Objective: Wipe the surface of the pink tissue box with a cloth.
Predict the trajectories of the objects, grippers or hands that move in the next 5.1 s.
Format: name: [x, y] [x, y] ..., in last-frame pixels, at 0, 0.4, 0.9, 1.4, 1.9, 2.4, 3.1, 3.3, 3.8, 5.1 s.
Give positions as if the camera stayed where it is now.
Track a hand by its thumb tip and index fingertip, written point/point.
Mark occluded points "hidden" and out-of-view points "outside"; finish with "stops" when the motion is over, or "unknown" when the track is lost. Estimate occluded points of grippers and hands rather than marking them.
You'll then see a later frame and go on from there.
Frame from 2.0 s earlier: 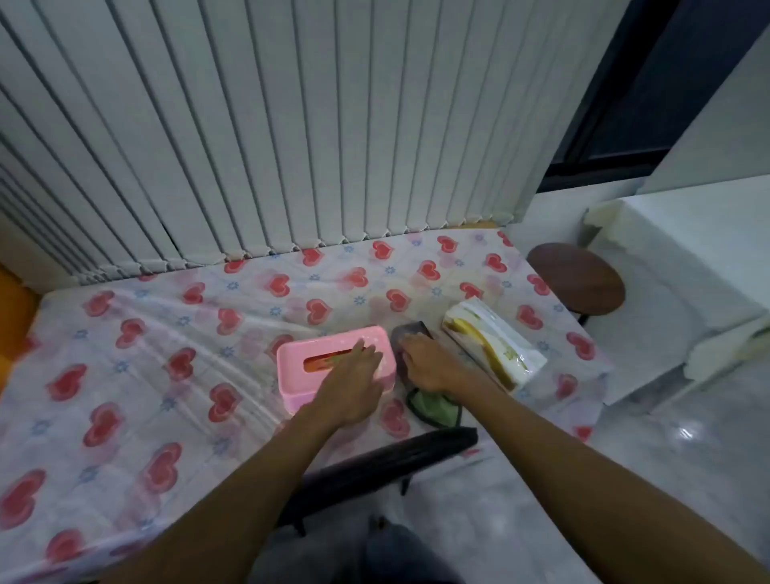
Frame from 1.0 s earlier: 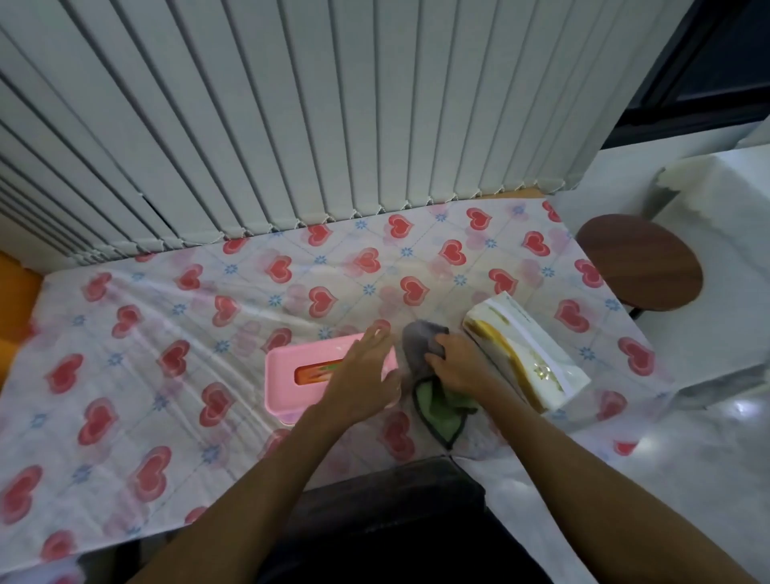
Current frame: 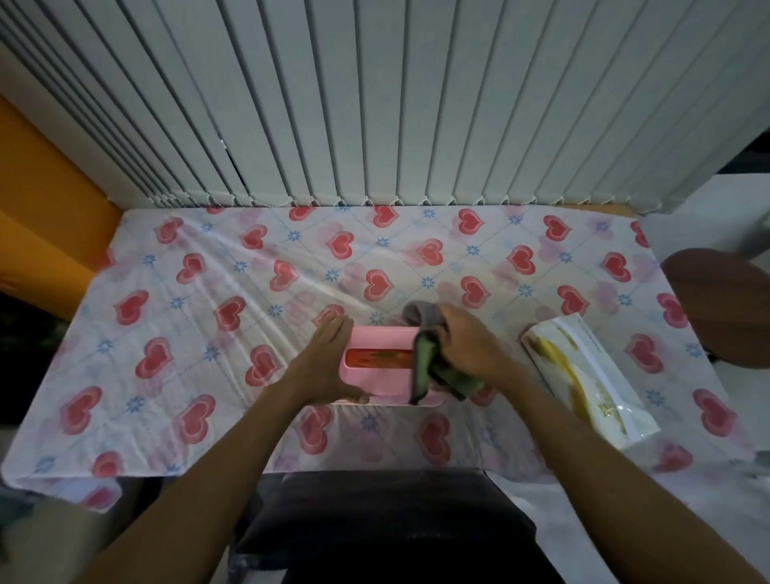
gray and green cloth: [434, 355] [376, 365] [455, 350] [455, 370] [452, 350] [447, 348] [458, 369] [493, 419] [477, 420] [404, 358]
left hand: [372, 399]/[349, 313] [378, 399]/[360, 315] [373, 400]/[339, 310] [355, 402]/[343, 313] [367, 399]/[350, 321] stops
right hand: [435, 326]/[433, 319] [368, 326]/[367, 308] [445, 312]/[442, 302] [461, 363]/[454, 347] [446, 359]/[449, 352] [440, 347]/[446, 323] [448, 357]/[456, 357] [460, 371]/[475, 376] [449, 374]/[462, 388] [407, 322]/[404, 315]

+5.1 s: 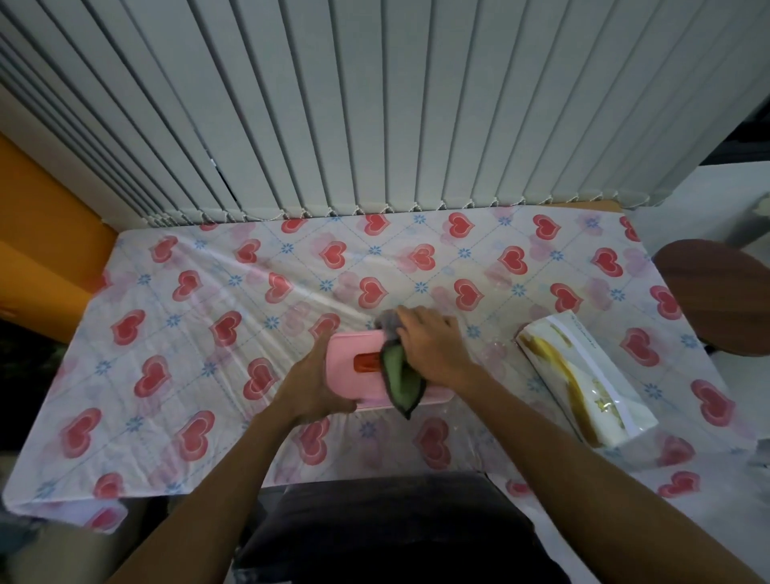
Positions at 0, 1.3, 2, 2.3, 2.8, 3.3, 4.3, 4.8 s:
gray and green cloth: [399, 364] [454, 305] [428, 324] [375, 302] [418, 349] [393, 399] [394, 353] [455, 366]
pink tissue box lid: [383, 368] [394, 365] [393, 366] [388, 369] [389, 368] [397, 363] [396, 364] [387, 366]
right hand: [400, 328]/[397, 321] [473, 309]/[468, 300] [440, 323]/[434, 311] [374, 291]/[381, 310] [412, 324]/[398, 309] [362, 364]/[354, 345] [347, 354]/[349, 329] [442, 333]/[447, 317]

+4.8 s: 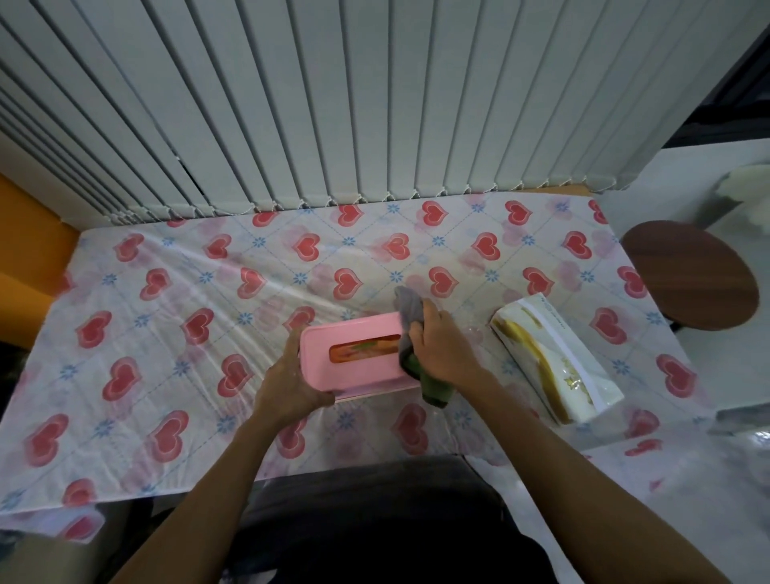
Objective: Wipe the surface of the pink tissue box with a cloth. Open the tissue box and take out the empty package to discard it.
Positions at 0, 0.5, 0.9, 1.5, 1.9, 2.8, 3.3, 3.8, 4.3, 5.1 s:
gray and green cloth: [417, 349] [446, 398] [345, 325] [421, 352] [429, 374] [420, 379] stops
pink tissue box lid: [361, 355] [364, 354] [378, 348] [362, 358] [366, 356] [370, 356] [372, 357] [374, 355] [370, 362] [375, 263]
cream tissue box base: hidden hidden hidden hidden hidden hidden [375, 397] [376, 396] [373, 384] [369, 366]
left hand: [342, 398]/[320, 333] [342, 401]/[320, 332] [338, 395]/[318, 348] [345, 400]/[324, 334] [341, 401]/[320, 331] [340, 398]/[328, 333] [333, 403]/[310, 363] [330, 403]/[310, 368] [329, 404]/[308, 369] [330, 396]/[308, 357]
right hand: [415, 320]/[420, 304] [422, 344]/[438, 365] [303, 359]/[301, 323] [411, 316]/[411, 316] [433, 345]/[441, 343] [425, 327]/[438, 299] [342, 400]/[300, 352] [333, 402]/[302, 362] [323, 406]/[301, 361] [324, 303]/[297, 256]

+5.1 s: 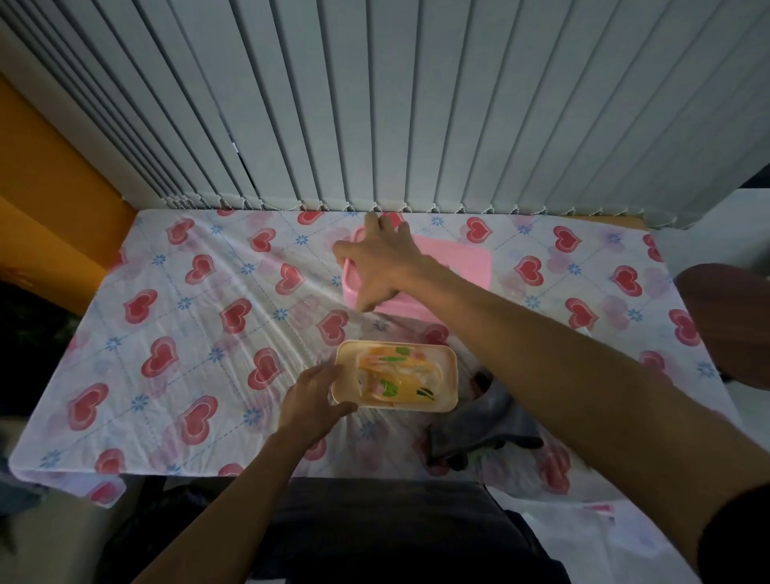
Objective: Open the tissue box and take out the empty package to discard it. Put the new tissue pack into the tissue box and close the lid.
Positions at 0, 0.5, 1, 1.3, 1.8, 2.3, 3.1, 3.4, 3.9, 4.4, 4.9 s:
empty yellow tissue package: [398, 374] [398, 374] [393, 368] [378, 363] [267, 387] [280, 349] [276, 366] stops
white and gold tissue pack: [597, 398] [597, 398] [597, 398] [597, 398] [597, 398] [597, 398] [596, 394] [606, 403] [597, 393] [423, 348] [399, 368]
left hand: [357, 404]/[339, 361] [359, 399]/[339, 362] [371, 382]/[357, 343] [349, 362]/[346, 361] [268, 408]/[253, 408] [296, 364]/[271, 349] [551, 357]/[552, 346] [577, 353]/[574, 330] [554, 340]/[553, 335] [372, 348]/[380, 340] [350, 360]/[351, 355]
right hand: [366, 312]/[343, 262] [374, 322]/[351, 271] [402, 396]/[409, 337] [405, 353]/[407, 351] [277, 348]/[259, 337] [353, 325]/[343, 312] [640, 428]/[638, 421] [641, 437]/[670, 456] [656, 441]/[640, 443] [488, 337]/[482, 347] [465, 356]/[463, 369]

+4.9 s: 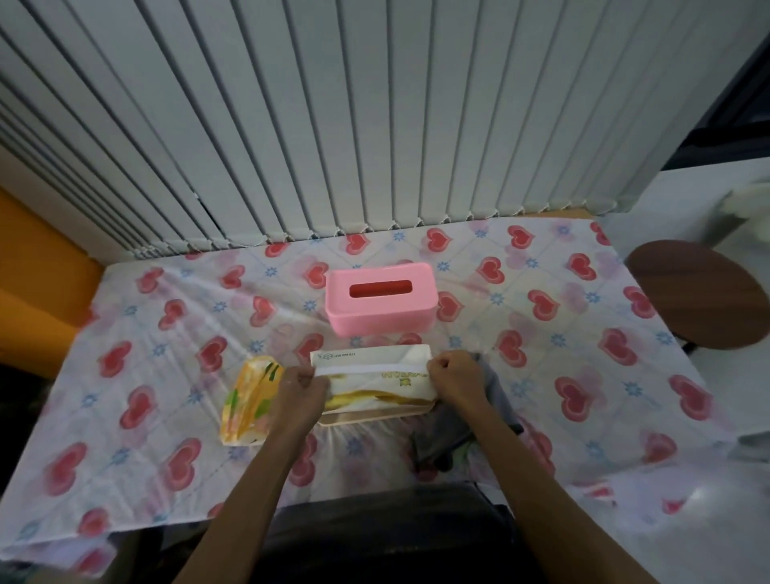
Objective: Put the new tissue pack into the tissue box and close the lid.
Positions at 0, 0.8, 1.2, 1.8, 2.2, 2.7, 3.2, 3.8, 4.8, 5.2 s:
white and gold tissue pack: [373, 379] [370, 378] [372, 380] [367, 380] [369, 381] [378, 384] [356, 381] stops
thin white plastic strip: hidden hidden hidden [371, 374] [385, 359] [310, 310] [207, 332] [210, 376] stops
left hand: [325, 379]/[326, 374] [325, 379]/[312, 375] [327, 381]/[309, 357] [412, 407]/[414, 363] [383, 391]/[369, 355] [366, 374]/[325, 345] [209, 350]/[186, 328] [209, 394]/[206, 394] [266, 397]/[238, 381] [325, 371]/[326, 363]
right hand: [436, 359]/[437, 372] [429, 354]/[430, 364] [431, 363]/[434, 374] [431, 361]/[436, 367] [393, 338]/[400, 347] [314, 284]/[324, 293] [213, 301]/[225, 317] [257, 349]/[246, 339] [295, 347]/[281, 349] [365, 354]/[357, 355]

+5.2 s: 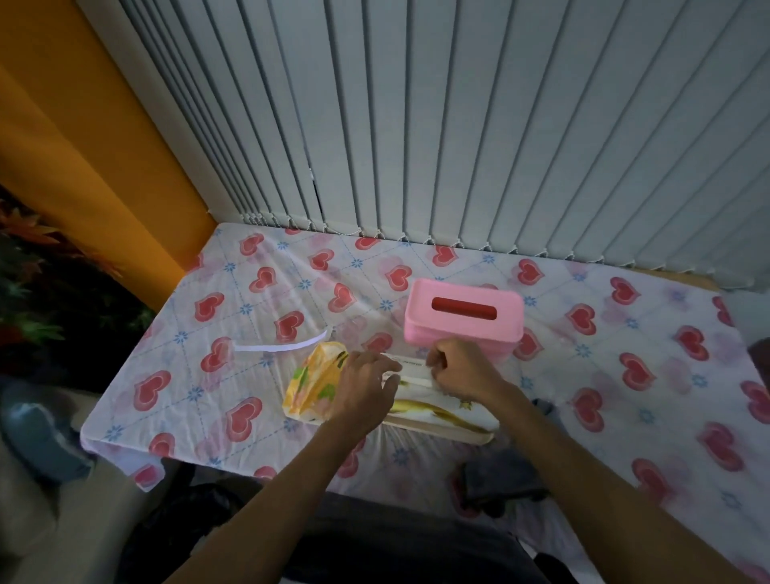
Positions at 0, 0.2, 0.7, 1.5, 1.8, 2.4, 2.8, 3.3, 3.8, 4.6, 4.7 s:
pink tissue box lid: [463, 318] [463, 318] [463, 318] [463, 318] [463, 318] [465, 318] [464, 309] [445, 336] [435, 381] [436, 386] [436, 387]
white and gold tissue pack: [433, 400] [440, 401] [443, 400] [453, 403] [452, 402] [458, 382] stops
left hand: [396, 375]/[398, 367] [427, 382]/[428, 371] [430, 379]/[427, 387] [430, 380]/[426, 371] [423, 368]/[420, 362] [407, 327]/[407, 319] [416, 299]/[414, 302] [385, 337]/[368, 348] [379, 369]/[366, 372] [395, 373]/[378, 367] [392, 371]/[379, 369]
right hand: [437, 370]/[428, 368] [446, 388]/[445, 379] [453, 378]/[454, 388] [462, 378]/[464, 378] [461, 388]/[466, 380] [527, 340]/[528, 324] [517, 315]/[506, 331] [519, 318]/[518, 339] [501, 367]/[504, 386] [494, 382]/[499, 396] [495, 383]/[497, 397]

